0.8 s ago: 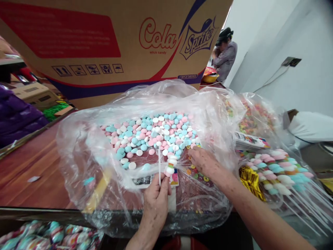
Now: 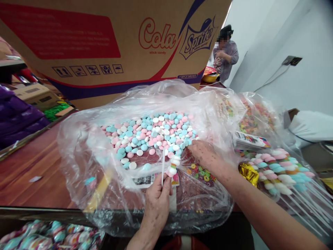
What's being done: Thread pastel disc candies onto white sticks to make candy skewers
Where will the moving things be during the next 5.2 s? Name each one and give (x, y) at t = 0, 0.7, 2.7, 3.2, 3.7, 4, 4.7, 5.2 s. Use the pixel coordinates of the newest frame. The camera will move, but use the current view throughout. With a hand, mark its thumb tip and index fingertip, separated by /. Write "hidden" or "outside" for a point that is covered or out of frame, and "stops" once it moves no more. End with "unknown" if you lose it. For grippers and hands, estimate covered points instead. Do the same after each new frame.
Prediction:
bare white stick: (163, 167) (171, 173) hidden (158, 166) stops
orange ring candy: hidden (188, 151) hidden (172, 152) stops
right hand: (193, 151)/(189, 153) (188, 156)/(187, 151) (184, 148)/(180, 146) (194, 153)/(189, 152) (192, 147)/(189, 146) (189, 153)/(184, 153) (194, 153)/(191, 154) (197, 161)/(194, 162)

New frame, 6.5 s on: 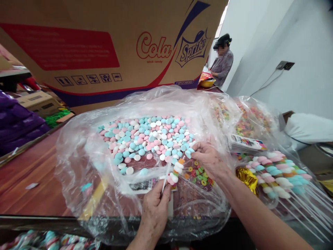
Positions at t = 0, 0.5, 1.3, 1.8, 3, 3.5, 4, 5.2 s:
pink, white and blue candy skewer: (176, 172) (178, 173) (176, 172) (175, 171) (187, 158) (311, 157) (295, 162) (295, 162)
bare white stick: (166, 176) (169, 176) (167, 174) (165, 174) (152, 170) (156, 167) (161, 165) (160, 170)
orange ring candy: (181, 162) (183, 163) (180, 164) (179, 163) (189, 153) hidden hidden hidden
blue disc candy: (191, 150) (189, 151) (182, 160) (181, 158) (192, 147) (299, 144) (285, 152) (285, 152)
left hand: (170, 185)/(173, 190) (171, 186)/(174, 191) (170, 184)/(173, 187) (169, 184)/(173, 184) (164, 180)/(163, 177) unknown
right hand: (191, 155)/(193, 153) (189, 156)/(192, 152) (186, 163)/(183, 162) (187, 161)/(185, 156) (186, 167)/(184, 154) (313, 159)/(297, 151) (302, 151)/(295, 141) (183, 176)/(181, 183)

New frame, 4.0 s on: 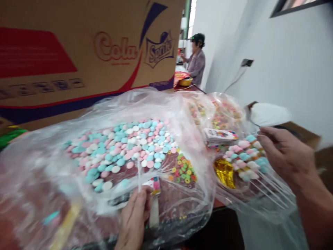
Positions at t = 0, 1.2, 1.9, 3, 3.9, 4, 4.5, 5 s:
bare white stick: (139, 176) (138, 182) (138, 184) (141, 182) (156, 180) (156, 180) (155, 181) (154, 183)
white skewer stick: hidden (145, 180) (145, 182) (148, 179) (159, 179) stops
blue and white disc candy pair: hidden hidden hidden (162, 176) (167, 160) (167, 160) (165, 161) (162, 162)
left hand: (146, 190)/(151, 194) (144, 192)/(148, 207) (145, 192)/(149, 206) (147, 192)/(149, 206) (155, 194)/(160, 202) (155, 193)/(160, 200) stops
right hand: (258, 138)/(253, 130) (163, 183)/(162, 190) (158, 164)/(156, 166) (167, 176)/(162, 179) (168, 160)/(169, 156) (167, 160)/(169, 157) (168, 163)/(164, 161) (165, 161)/(162, 159)

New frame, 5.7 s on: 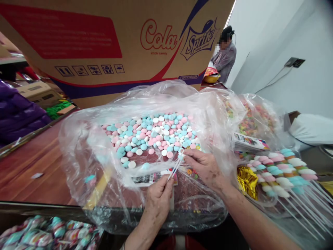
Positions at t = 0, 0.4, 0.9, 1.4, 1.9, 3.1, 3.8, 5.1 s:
blue and white disc candy pair: (182, 157) (172, 171) (175, 168) (174, 167) (174, 167) (174, 168) (180, 171) (179, 170)
green ring candy: hidden hidden hidden hidden hidden hidden (188, 150) (185, 163)
right hand: (186, 158)/(180, 155) (175, 173)/(167, 169) (199, 159)/(197, 161) (197, 163)/(195, 167) (197, 165)/(191, 166) (192, 159)/(189, 162) (191, 156)/(192, 152) (189, 160)/(190, 159)

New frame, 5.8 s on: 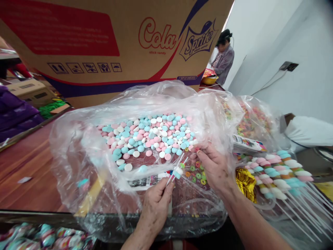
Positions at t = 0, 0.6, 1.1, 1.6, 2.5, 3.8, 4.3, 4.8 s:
bare white stick: (175, 168) (169, 170) hidden hidden (172, 169) (165, 171) stops
white skewer stick: (179, 171) (174, 170) hidden hidden (177, 170) (171, 169) stops
blue and white disc candy pair: (177, 173) (173, 171) hidden hidden (176, 172) (171, 169) stops
green ring candy: (182, 167) (178, 165) hidden hidden (180, 166) (173, 163) stops
red ring candy: (196, 149) (198, 153) (260, 135) hidden hidden hidden hidden hidden
right hand: (196, 152)/(193, 150) (199, 155)/(196, 157) (263, 138)/(256, 136) (236, 130)/(227, 129) (190, 155)/(185, 156) (179, 153)/(177, 153) (187, 152)/(184, 152) (185, 150)/(181, 151)

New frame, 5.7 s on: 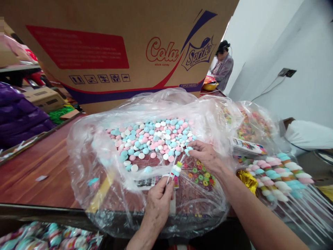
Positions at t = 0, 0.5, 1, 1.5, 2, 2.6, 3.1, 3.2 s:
blue disc candy: (188, 151) (186, 153) (184, 154) (183, 163) (182, 167) (178, 163) stops
right hand: (187, 152)/(185, 149) (187, 153)/(184, 148) (186, 155)/(180, 149) (186, 163)/(178, 157) (186, 168)/(178, 158) (193, 168)/(192, 172) unknown

